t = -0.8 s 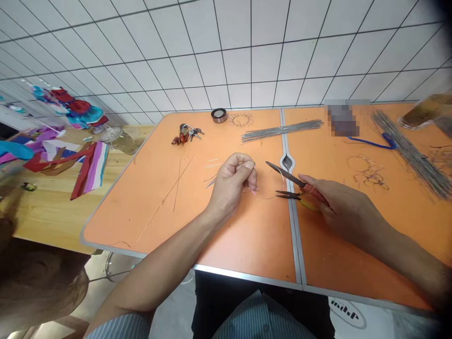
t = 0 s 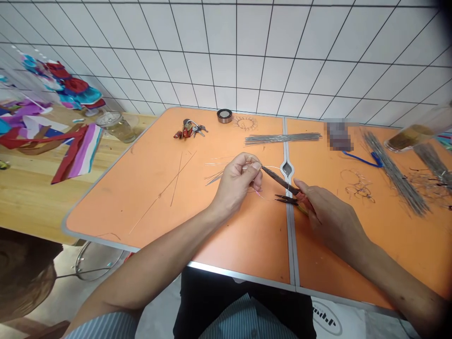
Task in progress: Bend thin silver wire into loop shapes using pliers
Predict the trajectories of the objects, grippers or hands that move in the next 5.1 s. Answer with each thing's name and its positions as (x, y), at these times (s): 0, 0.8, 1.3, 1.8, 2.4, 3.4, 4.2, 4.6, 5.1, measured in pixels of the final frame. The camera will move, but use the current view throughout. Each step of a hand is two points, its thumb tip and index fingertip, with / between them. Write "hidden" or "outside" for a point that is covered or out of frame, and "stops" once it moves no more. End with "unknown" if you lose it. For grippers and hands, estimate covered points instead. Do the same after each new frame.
right hand: (305, 197)/(295, 184) (300, 199)/(292, 187) (300, 201)/(290, 194) (298, 201)/(284, 194) (298, 202)/(285, 197) (298, 203)/(289, 207) (297, 201)/(288, 201) (298, 201)/(287, 194) (297, 201)/(287, 199)

